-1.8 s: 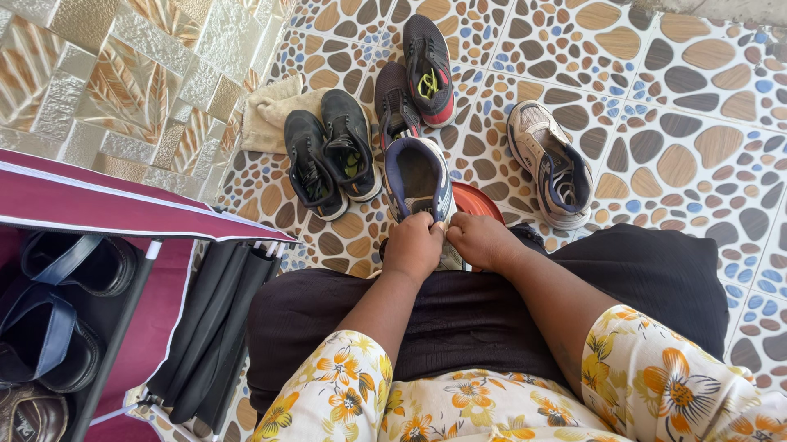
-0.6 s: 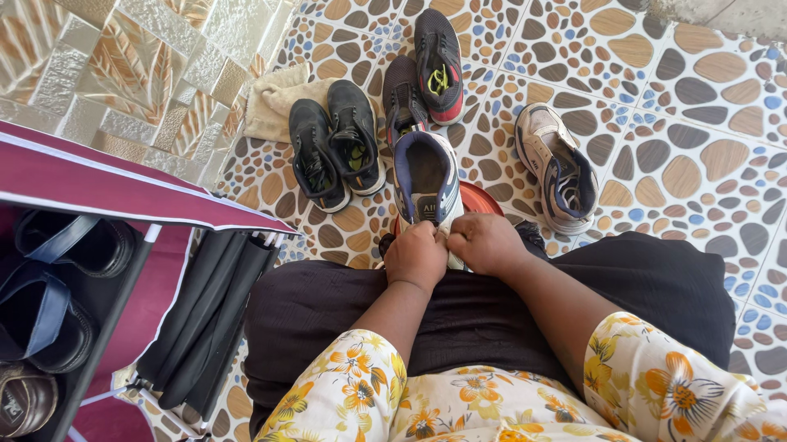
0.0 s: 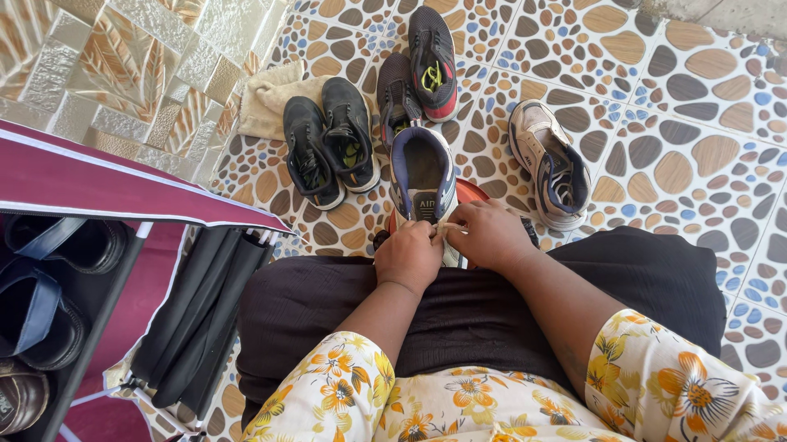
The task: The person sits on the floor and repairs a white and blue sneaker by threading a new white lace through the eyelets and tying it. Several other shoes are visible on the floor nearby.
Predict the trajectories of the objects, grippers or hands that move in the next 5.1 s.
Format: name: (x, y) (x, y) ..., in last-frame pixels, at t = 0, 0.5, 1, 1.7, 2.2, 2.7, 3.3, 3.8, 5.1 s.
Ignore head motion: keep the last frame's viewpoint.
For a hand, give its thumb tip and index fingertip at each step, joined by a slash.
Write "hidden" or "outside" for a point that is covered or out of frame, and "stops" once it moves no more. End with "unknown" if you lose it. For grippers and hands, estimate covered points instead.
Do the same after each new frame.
white and blue sneaker: (424, 199) (425, 198) (436, 191) (461, 182) (459, 185) (459, 185) (453, 167) (446, 161) (462, 162)
white shoelace: (440, 230) (462, 223) (479, 206) (492, 196) (498, 201) (503, 193) (487, 186) (456, 184) (481, 188)
left hand: (441, 234)/(431, 237) (434, 229)/(430, 236) (443, 228)/(440, 228) (449, 239)/(432, 223) (453, 240)/(432, 221) (450, 240)/(432, 218) (446, 183)/(453, 175) (450, 176)/(453, 165) (460, 192)/(463, 186)
right hand: (453, 234)/(458, 225) (489, 208)/(496, 209) (586, 151)/(583, 151) (493, 211)/(514, 219) (507, 190)/(506, 192) (521, 175)/(518, 180) (495, 155)/(490, 148) (468, 197)/(473, 186) (513, 175)/(517, 167)

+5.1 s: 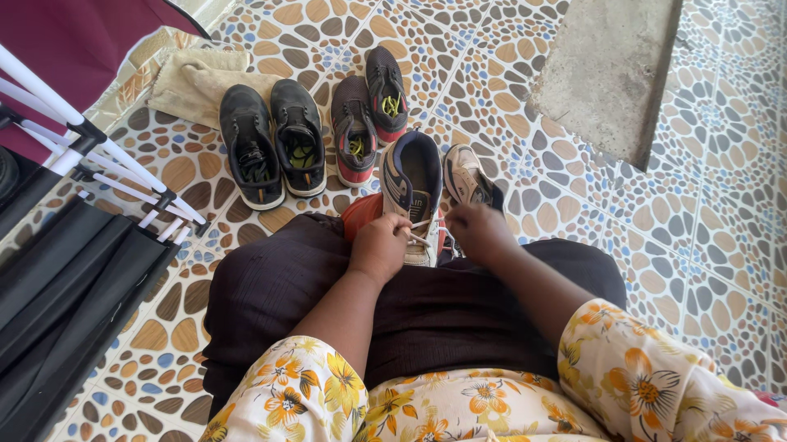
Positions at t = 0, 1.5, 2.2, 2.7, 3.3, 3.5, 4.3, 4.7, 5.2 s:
white and blue sneaker: (413, 201) (409, 187) (412, 190) (421, 196) (419, 200) (420, 201) (426, 207) stops
white shoelace: (422, 228) (421, 198) (426, 215) (428, 227) (427, 236) (428, 235) (420, 235) stops
left hand: (408, 227)/(408, 223) (435, 223)/(429, 203) (435, 218)/(429, 224) (425, 236)/(416, 220) (414, 237)/(402, 216) (420, 238)/(398, 212) (410, 238)/(395, 213) (413, 239)/(401, 218) (411, 230)/(410, 230)
right hand: (450, 223)/(450, 217) (439, 192)/(439, 187) (429, 212)/(432, 204) (433, 220)/(442, 216) (429, 220)/(429, 221) (426, 216)/(427, 216) (430, 237)/(430, 234) stops

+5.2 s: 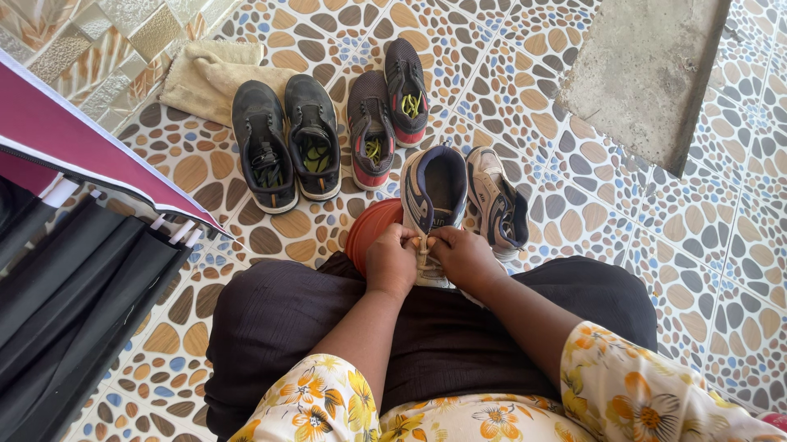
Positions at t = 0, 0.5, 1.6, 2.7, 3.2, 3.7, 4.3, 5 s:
white and blue sneaker: (435, 214) (430, 200) (431, 212) (425, 211) (426, 211) (424, 222) (428, 222) (419, 219)
white shoelace: (424, 248) (426, 245) (430, 225) (424, 230) (420, 234) (410, 230) (437, 236) (414, 242)
left hand: (417, 238)/(415, 237) (409, 231)/(405, 222) (418, 236)/(410, 226) (416, 229)/(409, 224) (419, 235)/(409, 234) (415, 219)/(412, 216) (423, 252)/(422, 242) (411, 217)/(412, 205)
right hand: (430, 243)/(431, 239) (426, 223)/(418, 213) (440, 143)/(439, 146) (434, 164)/(434, 173) (440, 181)/(438, 185) (439, 243)/(436, 246) (448, 213)/(434, 216) (401, 277)/(401, 273)

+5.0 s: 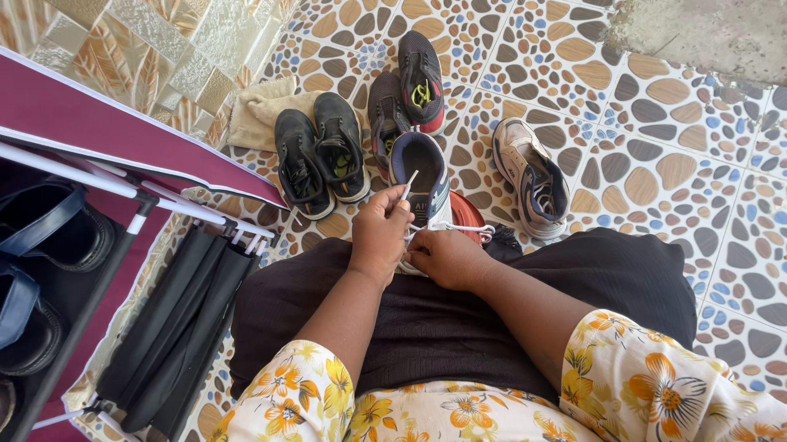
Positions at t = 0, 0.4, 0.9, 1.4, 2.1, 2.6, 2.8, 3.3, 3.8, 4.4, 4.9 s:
left hand: (407, 204)/(410, 192) (417, 217)/(416, 205) (421, 223)/(416, 219) (418, 224)/(414, 220) (425, 224)/(425, 222) (421, 222)/(423, 224) (419, 226)/(423, 224) (420, 222)/(419, 222) (421, 229)/(419, 221) (419, 232)/(417, 221) (414, 226)/(417, 220)
right hand: (409, 260)/(415, 255) (433, 239)/(442, 240) (430, 235)/(452, 217) (428, 231)/(451, 220) (436, 228)/(444, 224) (432, 230)/(442, 227) (432, 231)/(441, 226) (430, 230)/(440, 226) (430, 227)/(432, 226) (433, 226)/(433, 225) (439, 222)/(432, 226)

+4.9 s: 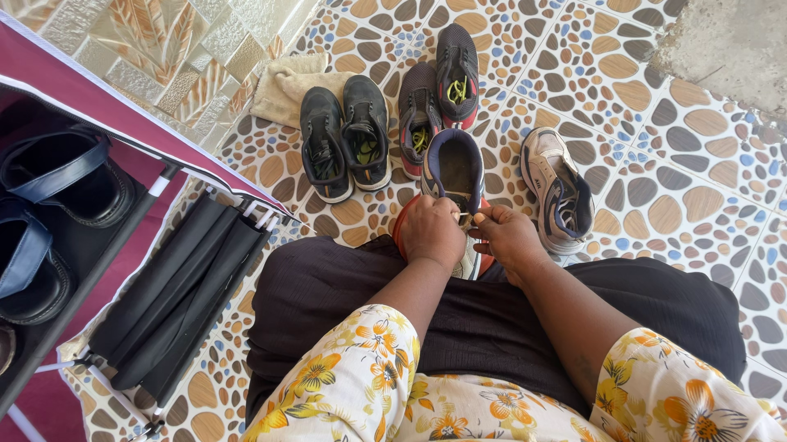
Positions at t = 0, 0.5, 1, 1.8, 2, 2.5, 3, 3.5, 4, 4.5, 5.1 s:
white and blue sneaker: (454, 199) (453, 198) (453, 198) (452, 199) (453, 200) (460, 202) (458, 186) (453, 187) (449, 186) (450, 184) (461, 179)
white shoelace: (464, 217) (459, 217) (453, 220) (453, 228) (454, 222) (464, 234) (470, 212) (470, 211) (466, 211) (462, 217) (463, 218)
right hand: (478, 216)/(469, 219) (469, 225)/(475, 216) (463, 222)/(473, 217) (465, 223)/(471, 215) (467, 222)/(472, 216) (464, 217)/(484, 224) (491, 208)/(487, 214) (495, 208)/(491, 214) (487, 212)/(488, 215) (476, 216)/(478, 203) (470, 212)/(473, 193)

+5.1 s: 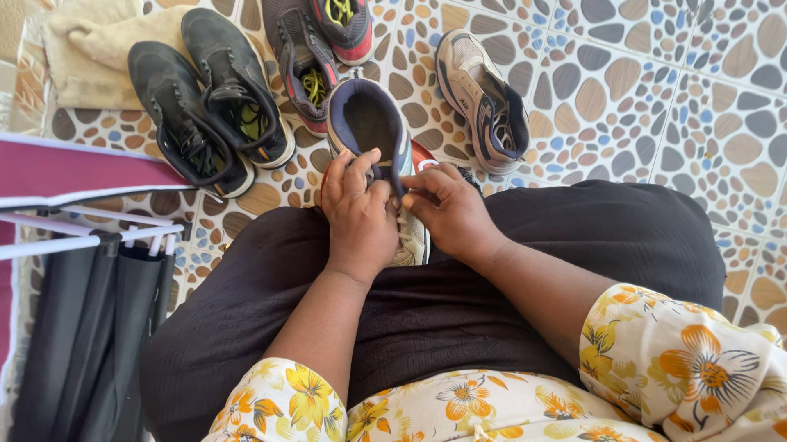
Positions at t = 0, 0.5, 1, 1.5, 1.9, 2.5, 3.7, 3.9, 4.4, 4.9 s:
white shoelace: (400, 214) (393, 214) (391, 209) (392, 192) (394, 199) (395, 200) (408, 193) (415, 185) (422, 192) (421, 185)
left hand: (389, 199)/(390, 193) (385, 194)/(384, 185) (384, 187)/(380, 185) (394, 176)/(371, 153) (387, 168)/(366, 157) (395, 170)/(389, 164) (398, 176)/(401, 160) (410, 172)/(392, 157) (396, 174)/(383, 143) (406, 168)/(404, 170)
right hand: (405, 205)/(402, 180) (403, 208)/(405, 172) (402, 202)/(402, 168) (396, 182)/(392, 183) (411, 177)/(410, 174) (409, 175)/(409, 176) (409, 169)/(406, 172) (414, 168)/(414, 169) (417, 158)/(414, 173) (416, 155)/(410, 172)

